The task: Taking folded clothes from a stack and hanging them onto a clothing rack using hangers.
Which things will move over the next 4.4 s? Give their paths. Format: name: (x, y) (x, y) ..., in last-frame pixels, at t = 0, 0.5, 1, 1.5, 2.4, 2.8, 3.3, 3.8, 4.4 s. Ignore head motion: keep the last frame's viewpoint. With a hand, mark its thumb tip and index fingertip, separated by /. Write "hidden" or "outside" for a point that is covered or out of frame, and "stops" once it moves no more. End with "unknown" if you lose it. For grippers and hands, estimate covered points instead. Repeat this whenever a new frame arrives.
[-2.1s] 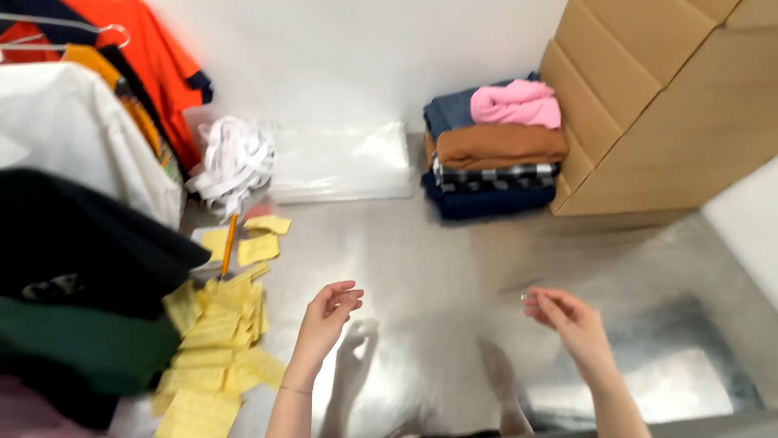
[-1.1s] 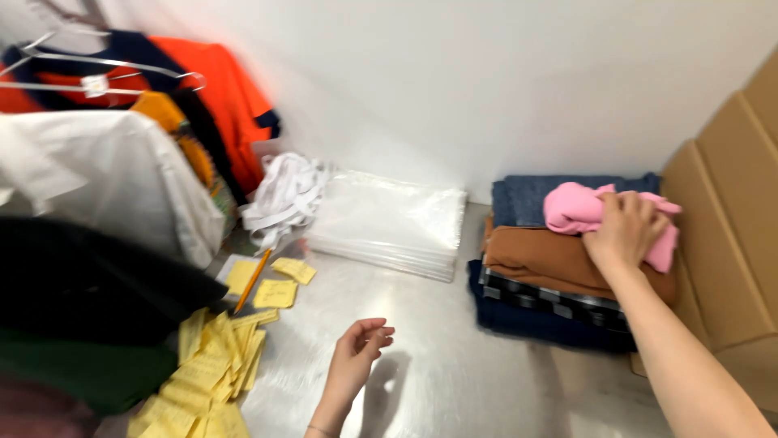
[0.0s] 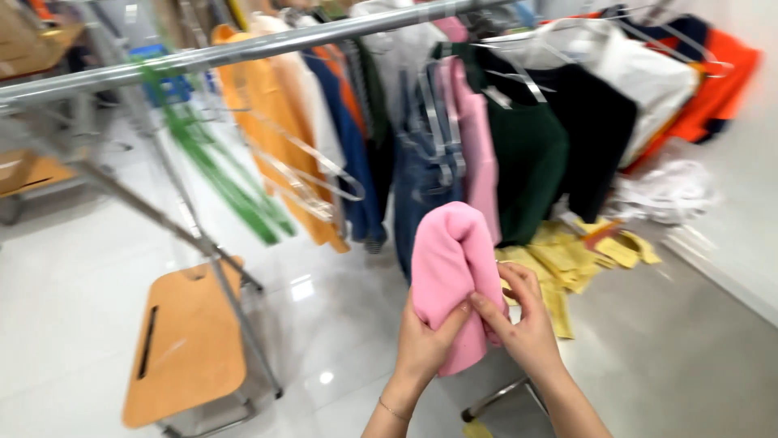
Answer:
pink long-sleeve top with white lace trim: (455, 274) (386, 287) (367, 333) (346, 341) (372, 342) (409, 352) (408, 384) (397, 378) (448, 354)
left hand: (467, 303)/(442, 275) (344, 341)/(340, 330) (369, 353)/(353, 319) (301, 322)/(343, 311) (377, 360)/(350, 332) (326, 345)/(332, 340) (395, 370)/(383, 342) (324, 378)/(329, 395) (378, 362)/(390, 381)
right hand: (477, 298)/(485, 269) (443, 282)/(441, 285) (407, 296)/(389, 324) (388, 336)/(383, 309) (398, 299)/(387, 295) (463, 271)/(457, 269) (408, 301)/(399, 311) (455, 272)/(447, 303) (512, 271)/(461, 276)

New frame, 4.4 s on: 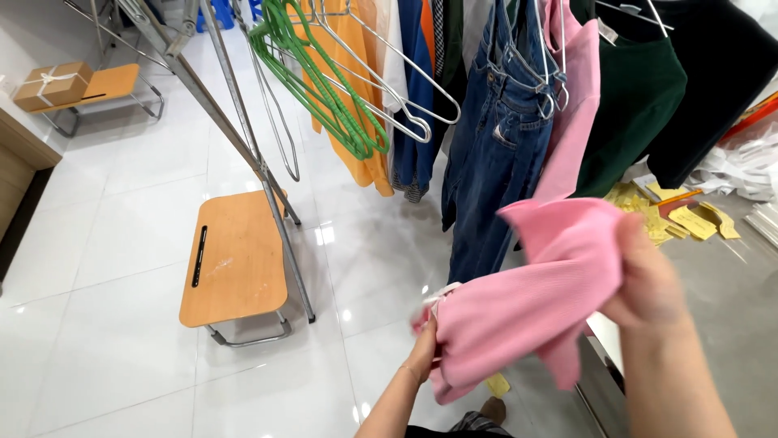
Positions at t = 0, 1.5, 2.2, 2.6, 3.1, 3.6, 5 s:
pink long-sleeve top with white lace trim: (529, 298) (473, 301) (327, 256) (319, 290) (242, 408) outside outside
silver wire hanger: (399, 67) (399, 67) (391, 45) (443, 190) (322, 305) (138, 414) (190, 342)
left hand: (436, 302)/(440, 322) (395, 276)/(402, 248) (295, 231)/(314, 207) (265, 267)/(273, 237) (128, 387)/(115, 351) outside outside
right hand: (632, 219)/(566, 220) (501, 276)/(515, 278) (420, 84)/(408, 85) (467, 206)/(452, 189) (402, 303)/(379, 297) (255, 371)/(222, 373) (248, 417)/(247, 414)

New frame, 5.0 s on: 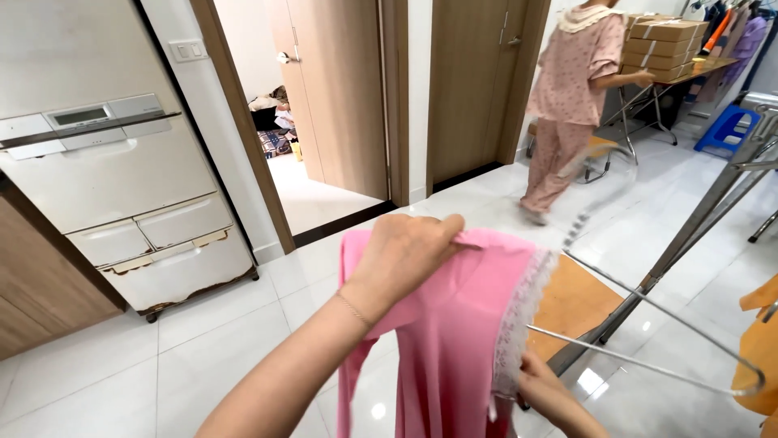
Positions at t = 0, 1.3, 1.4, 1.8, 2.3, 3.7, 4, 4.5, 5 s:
pink long-sleeve top with white lace trim: (447, 322) (520, 338) (544, 339) (576, 344) (591, 375) outside outside outside outside
silver wire hanger: (577, 304) (540, 253) (555, 259) (615, 285) (658, 311) outside outside outside outside
left hand: (445, 234)/(437, 241) (479, 224)/(480, 230) (482, 223)/(486, 230) (513, 253)/(535, 254) (568, 262)/(577, 269) (765, 434)/(748, 397) outside outside outside
right hand: (500, 374)/(502, 372) (739, 367)/(736, 357) (761, 364)/(752, 344) (763, 294)/(763, 304) outside outside outside outside outside

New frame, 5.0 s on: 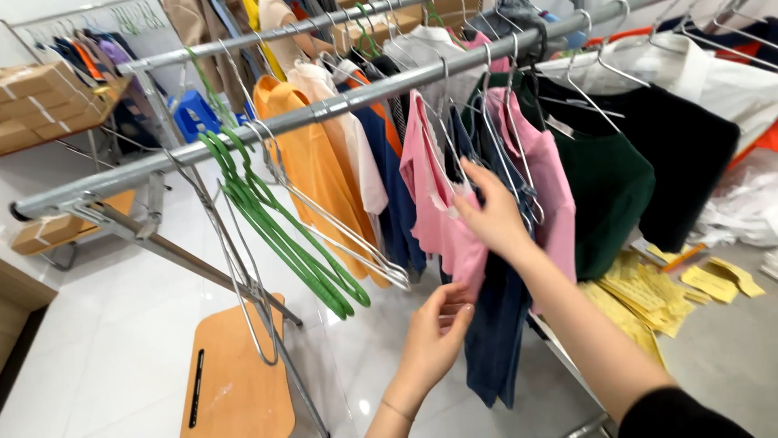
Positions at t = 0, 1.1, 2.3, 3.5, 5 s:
pink long-sleeve top with white lace trim: (445, 225) hidden (457, 307) stops
left hand: (469, 308)/(469, 289) outside outside outside outside
right hand: (459, 197)/(461, 161) outside outside (416, 401)/(405, 395) (342, 417)/(349, 426)

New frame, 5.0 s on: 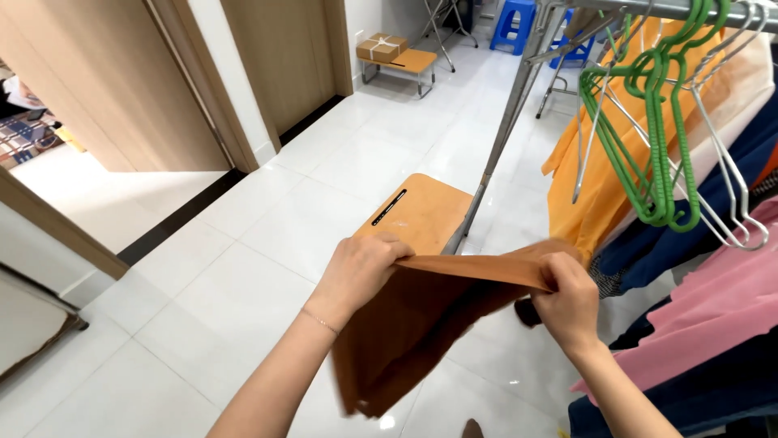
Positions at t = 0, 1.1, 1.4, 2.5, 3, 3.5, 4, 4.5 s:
brown top: (432, 316) (439, 263) (459, 249) (513, 307) (463, 308) (570, 353) (610, 363) (549, 329)
left hand: (395, 268)/(406, 256) (443, 226)/(459, 247) (461, 164)/(482, 178) (505, 235)/(501, 241) (365, 267)/(350, 267) (547, 319)/(535, 309) (618, 286)/(599, 300) (457, 253)/(493, 241)
right hand: (538, 275)/(545, 281) (505, 320)/(502, 279) (478, 320)/(495, 324) (523, 333)/(521, 308) (578, 279)/(577, 298) (545, 308)/(559, 325) (629, 349)/(611, 324) (650, 386)/(635, 387)

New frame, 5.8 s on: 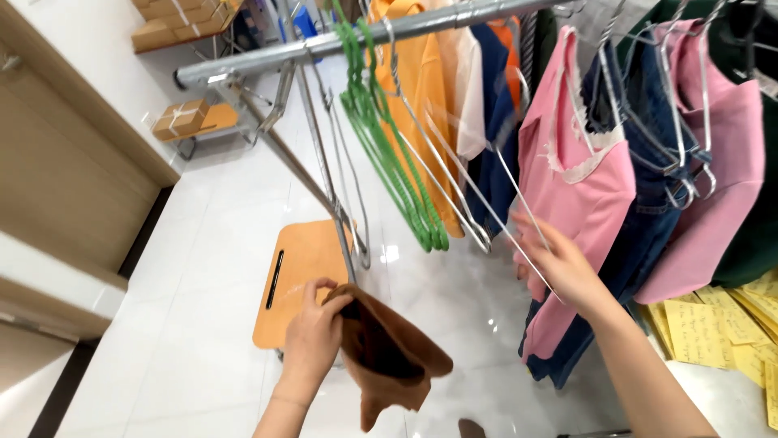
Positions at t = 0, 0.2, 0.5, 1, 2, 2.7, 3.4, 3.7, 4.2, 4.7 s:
brown top: (387, 359) (387, 366) (362, 397) outside outside (531, 362) (515, 197) (532, 195) (532, 195) hidden
silver wire hanger: (492, 189) (498, 314) (453, 389) (416, 423) outside (517, 285) (536, 66) (555, 59) hidden hidden
left hand: (330, 316)/(350, 302) (321, 332)/(339, 311) (321, 359)/(334, 335) (293, 424)/(283, 400) outside (486, 355)/(470, 309) (522, 259)/(517, 228) (528, 297)/(521, 268) (689, 331)/(703, 330) outside
right hand: (524, 241)/(511, 216) (566, 363)/(540, 335) outside/(498, 419) (484, 437)/(454, 427) (442, 414)/(446, 393) (536, 339)/(523, 307) (552, 154)/(544, 106) (563, 252)/(557, 217) outside outside

